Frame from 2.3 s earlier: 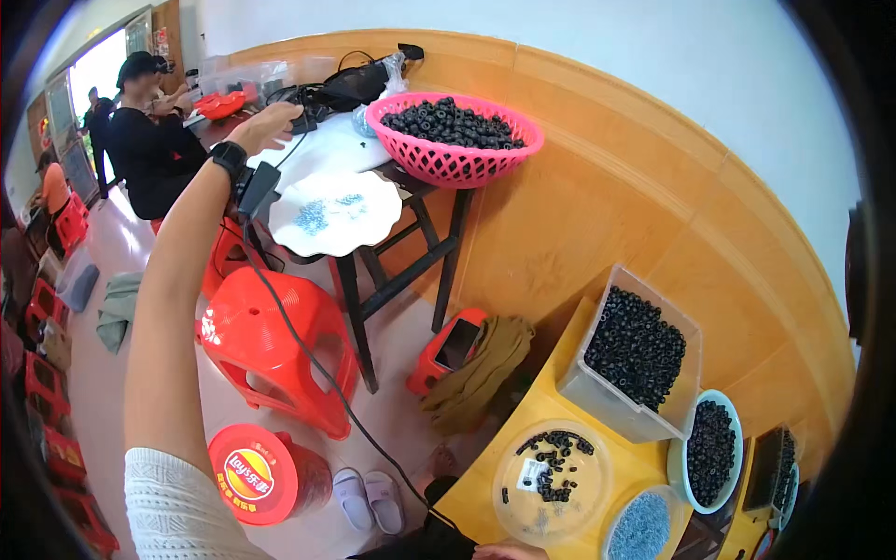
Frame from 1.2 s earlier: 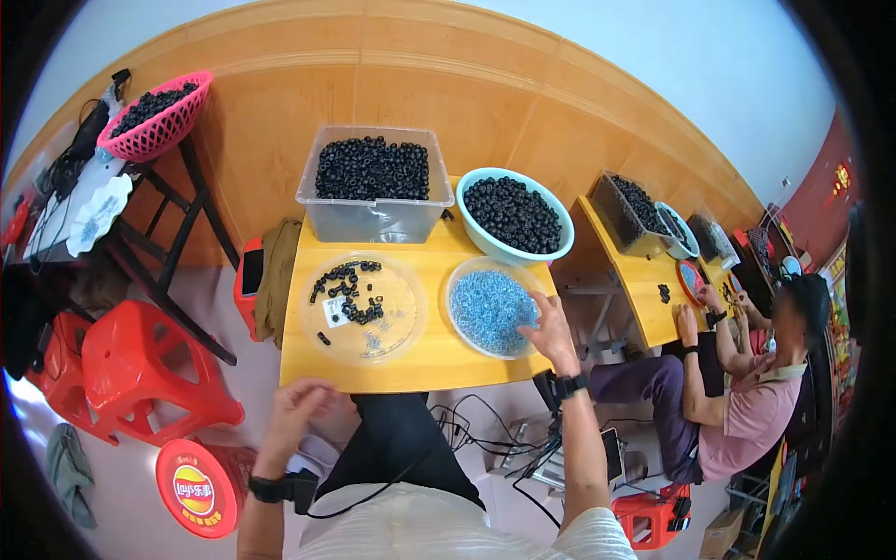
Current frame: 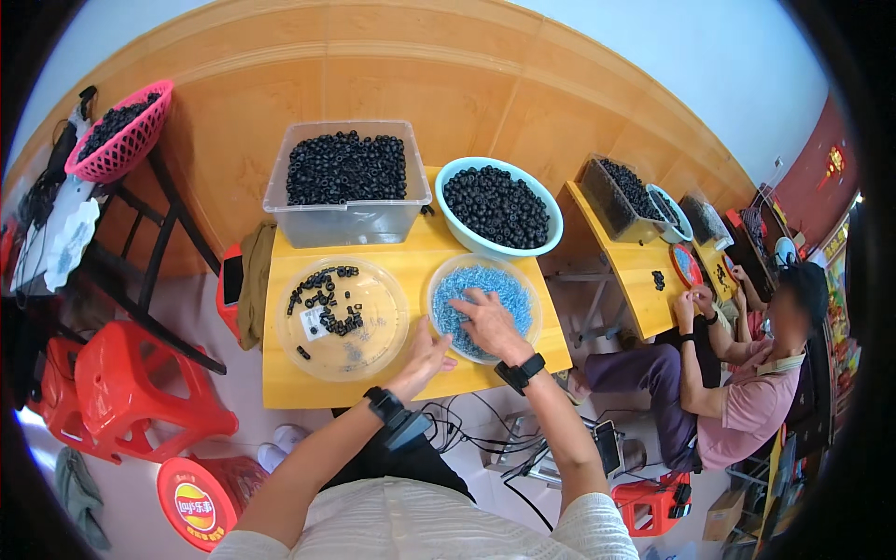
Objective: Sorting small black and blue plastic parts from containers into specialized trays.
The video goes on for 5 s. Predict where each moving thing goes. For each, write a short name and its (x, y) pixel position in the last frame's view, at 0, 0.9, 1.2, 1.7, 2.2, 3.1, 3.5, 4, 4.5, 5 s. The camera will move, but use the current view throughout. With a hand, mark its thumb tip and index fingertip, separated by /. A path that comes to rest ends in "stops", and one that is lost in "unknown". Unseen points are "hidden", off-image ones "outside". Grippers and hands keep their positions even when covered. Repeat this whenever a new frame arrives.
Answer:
clear round tray with a few black parts: (343, 318) (343, 318) (343, 318) (343, 318) (347, 318) (356, 337) stops
tangled clump of small blue springs: hidden (497, 324) (510, 320) (406, 309) (531, 314) (504, 318) (509, 309) (513, 306) (454, 307) (381, 325)
left hand: (449, 338)/(436, 320) (450, 359)/(434, 343) (339, 373)/(345, 364) (289, 356)/(274, 340) (295, 353)/(284, 334) (310, 387)/(292, 369) (309, 385)/(293, 368) (309, 385)/(293, 368) (393, 346)/(398, 333) (374, 329)/(377, 326)
right hand: (467, 326)/(455, 306) (500, 325)/(495, 319) (514, 317)/(508, 311) (418, 311)/(407, 302) (538, 314)/(532, 307) (508, 316)/(504, 307) (515, 315)/(516, 293) (512, 315)/(517, 297) (457, 318)/(460, 295) (389, 321)/(386, 302)

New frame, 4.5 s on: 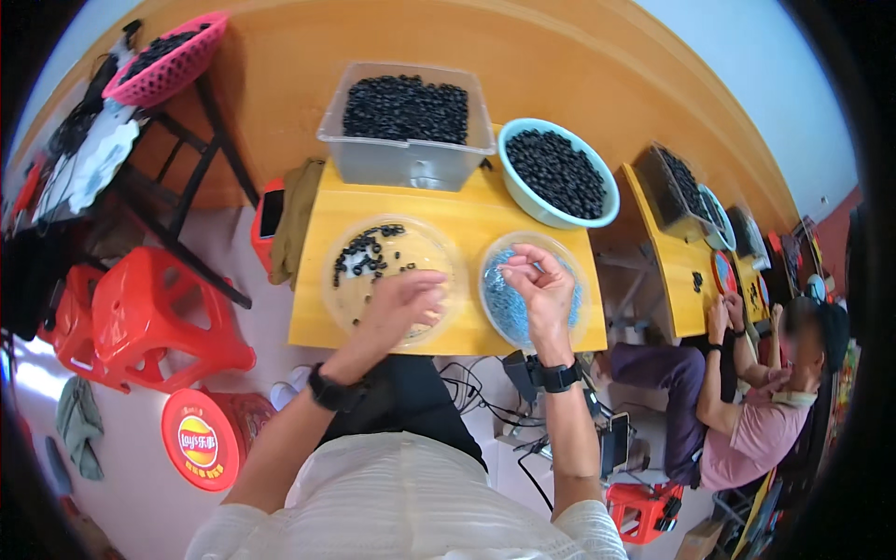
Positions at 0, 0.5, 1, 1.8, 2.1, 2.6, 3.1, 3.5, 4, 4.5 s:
tangled clump of small blue springs: (505, 262) (427, 270) (429, 273) (424, 279) (431, 278) stops
left hand: (438, 293)/(444, 281) (419, 273)/(422, 271) (422, 271)/(422, 268) (411, 266)/(412, 267) (420, 271)/(421, 270) (418, 273)/(420, 274) (421, 274)/(422, 276) (419, 271)/(421, 272) (415, 280)/(417, 280) (414, 269)/(418, 270)
right hand: (506, 273)/(514, 250) (436, 266)/(436, 247) (433, 281)/(432, 266) (442, 286)/(441, 267) (430, 290)/(429, 276) (442, 280)/(437, 264) (438, 281)/(435, 271) (447, 275)/(446, 266) (448, 275)/(446, 270) (450, 283)/(445, 279)

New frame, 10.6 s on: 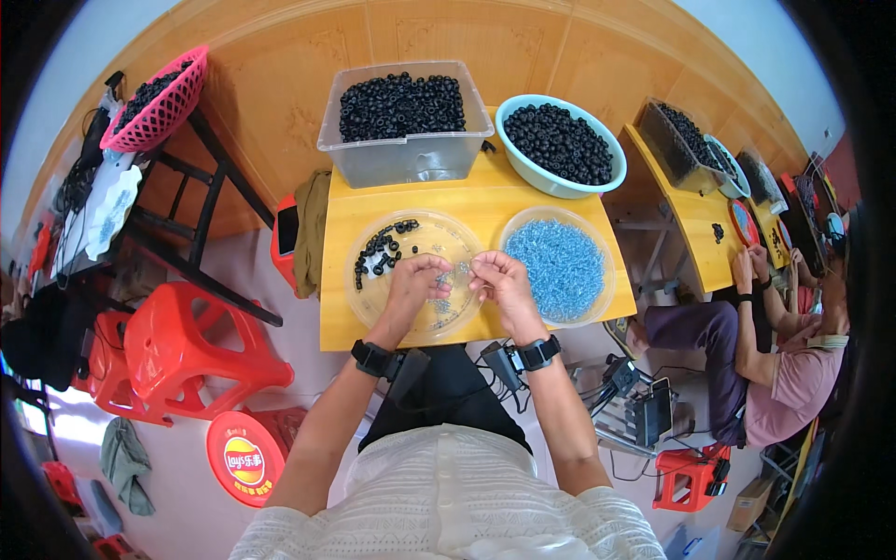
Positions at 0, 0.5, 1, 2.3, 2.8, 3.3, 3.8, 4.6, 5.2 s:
left hand: (439, 270)/(448, 267) (453, 265)/(455, 272) (455, 266)/(456, 281) (459, 266)/(458, 265) (458, 272)/(457, 272) (457, 271)/(457, 270) (451, 268)/(452, 267) (452, 277)/(453, 268) (456, 281)/(454, 280)

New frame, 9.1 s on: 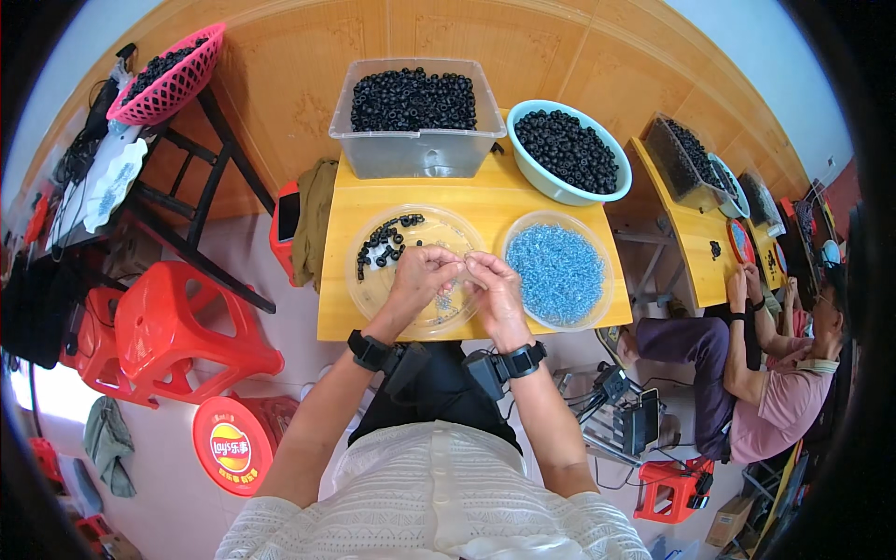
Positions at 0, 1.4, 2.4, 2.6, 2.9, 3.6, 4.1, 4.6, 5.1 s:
tangled clump of small blue springs: (465, 266) (439, 277) (448, 270) (449, 268) stops
left hand: (461, 266)/(461, 265) (432, 265)/(438, 260) (440, 271)/(444, 272) (438, 267)/(445, 273) (440, 267)/(448, 273) (447, 266)/(449, 267) (446, 267)/(445, 263) (449, 269)/(451, 270) (446, 262)/(449, 264)
right hand: (470, 264)/(471, 255) (442, 290)/(442, 289) (461, 276)/(460, 280) (462, 274)/(462, 276) (463, 275)/(464, 274) (465, 274)/(464, 278) (465, 277)/(469, 275) (456, 279)/(457, 281) (461, 275)/(464, 274)

